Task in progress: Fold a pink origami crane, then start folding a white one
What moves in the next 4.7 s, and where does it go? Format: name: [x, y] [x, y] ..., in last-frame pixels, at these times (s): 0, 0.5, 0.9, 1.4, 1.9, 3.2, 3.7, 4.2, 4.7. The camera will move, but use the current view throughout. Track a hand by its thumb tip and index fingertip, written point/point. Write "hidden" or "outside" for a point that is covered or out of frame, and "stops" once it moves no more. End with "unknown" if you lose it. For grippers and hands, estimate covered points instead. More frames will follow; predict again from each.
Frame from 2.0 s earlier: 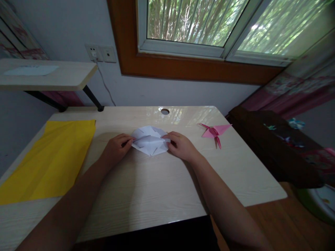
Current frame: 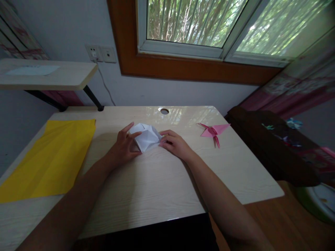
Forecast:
left hand: [140, 152]/[141, 133] [139, 145]/[136, 129] [132, 141]/[134, 131] [129, 136]/[129, 131] [133, 140]/[132, 132] [142, 153]/[141, 151] [139, 145]/[137, 148] [138, 143]/[139, 146] [134, 143]/[134, 141]
right hand: [161, 145]/[160, 144] [157, 148]/[157, 147] [154, 154]/[149, 151] [160, 145]/[156, 135] [158, 146]/[158, 146] [154, 152]/[151, 148] [155, 151]/[154, 148] [156, 149]/[156, 147] [163, 144]/[162, 139]

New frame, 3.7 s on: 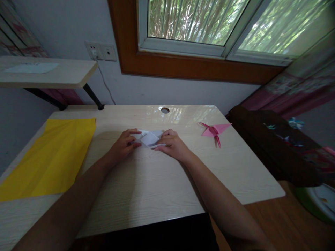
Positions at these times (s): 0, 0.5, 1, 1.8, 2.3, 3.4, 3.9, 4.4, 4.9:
white folded origami paper: [149, 139] [151, 137] [149, 137] [149, 134] [148, 136] [148, 144] [144, 148] [145, 144] [148, 149]
left hand: [140, 144]/[138, 147] [138, 143]/[139, 145] [134, 142]/[134, 140] [131, 140]/[129, 140] [137, 139]/[127, 139] [144, 147]/[143, 137] [145, 143]/[143, 144] [142, 139]/[140, 141] [145, 145]/[142, 149]
right hand: [155, 150]/[154, 148] [157, 148]/[156, 146] [163, 143]/[163, 138] [167, 141]/[168, 141] [164, 139]/[167, 138] [159, 142]/[164, 125] [154, 146]/[158, 128] [157, 141]/[160, 128] [161, 136]/[161, 134]

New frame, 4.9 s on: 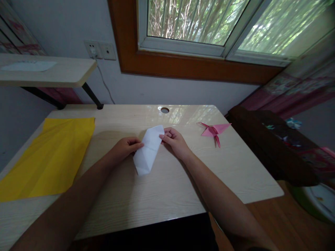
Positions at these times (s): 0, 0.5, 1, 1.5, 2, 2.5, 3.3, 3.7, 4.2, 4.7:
white folded origami paper: [148, 149] [150, 148] [150, 149] [150, 160] [153, 159] [148, 145] [148, 149] [147, 149] [154, 134] [151, 133]
left hand: [144, 145]/[141, 149] [147, 145]/[142, 150] [148, 145]/[144, 151] [148, 147]/[140, 154] [150, 150]/[146, 153] [146, 144]/[144, 136] [147, 143]/[145, 147] [146, 142]/[145, 147] [143, 141]/[139, 132] [138, 142]/[139, 138]
right hand: [161, 136]/[161, 134] [157, 138]/[159, 142] [160, 136]/[163, 142] [155, 142]/[157, 142] [161, 133]/[162, 138] [164, 132]/[164, 133] [158, 138]/[157, 140] [162, 133]/[164, 140] [171, 128]/[170, 130] [165, 137]/[167, 128]

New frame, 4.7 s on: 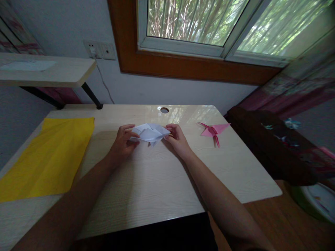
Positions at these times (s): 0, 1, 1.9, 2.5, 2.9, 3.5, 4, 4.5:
white folded origami paper: [150, 133] [148, 139] [144, 140] [145, 140] [148, 140] [150, 139] [149, 136] [149, 133]
left hand: [138, 142]/[138, 138] [140, 144]/[142, 143] [135, 137]/[137, 132] [119, 135]/[120, 128] [128, 145]/[134, 129] [139, 146]/[140, 134] [138, 138]/[135, 130] [135, 136]/[131, 127]
right hand: [164, 137]/[167, 128] [163, 135]/[160, 138] [162, 138]/[158, 136] [170, 139]/[164, 129] [161, 149]/[158, 131] [158, 147]/[157, 137] [160, 141]/[161, 143] [163, 137]/[163, 135]

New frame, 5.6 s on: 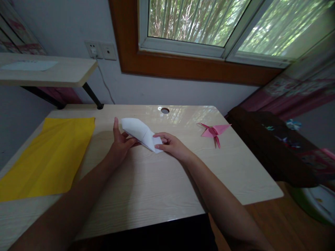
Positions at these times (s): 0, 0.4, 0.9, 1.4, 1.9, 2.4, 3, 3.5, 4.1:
white folded origami paper: [142, 134] [138, 138] [147, 140] [149, 136] [147, 137] [147, 141] [149, 144] [150, 149] [151, 147]
left hand: [138, 139]/[120, 120] [141, 144]/[141, 140] [142, 141]/[144, 136] [141, 142]/[141, 133] [138, 142]/[140, 133] [138, 139]/[139, 139] [141, 140]/[140, 143] [143, 142]/[142, 140] [142, 139]/[142, 139]
right hand: [156, 147]/[154, 137] [146, 153]/[146, 138] [155, 142]/[148, 134] [158, 141]/[153, 134] [156, 142]/[152, 134] [157, 140]/[157, 141] [158, 141]/[155, 136] [154, 142]/[148, 139] [157, 140]/[153, 138]

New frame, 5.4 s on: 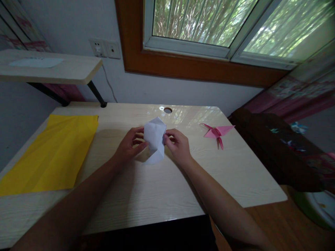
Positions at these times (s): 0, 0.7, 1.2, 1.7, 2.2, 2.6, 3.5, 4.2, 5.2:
white folded origami paper: [154, 139] [161, 144] [148, 141] [144, 138] [145, 135] [149, 129] [152, 132] [148, 137] [142, 137]
left hand: [147, 144]/[145, 130] [149, 145]/[144, 131] [136, 132]/[134, 135] [131, 130]/[130, 130] [130, 129]/[131, 128] [128, 127]/[135, 123] [141, 136]/[141, 130] [136, 138]/[138, 127] [127, 126]/[134, 124]
right hand: [165, 136]/[163, 135] [167, 133]/[172, 134] [167, 138]/[166, 138] [163, 141]/[161, 137] [166, 134]/[165, 134] [168, 133]/[167, 135] [164, 137]/[164, 131] [166, 140]/[161, 132] [167, 140]/[159, 138]

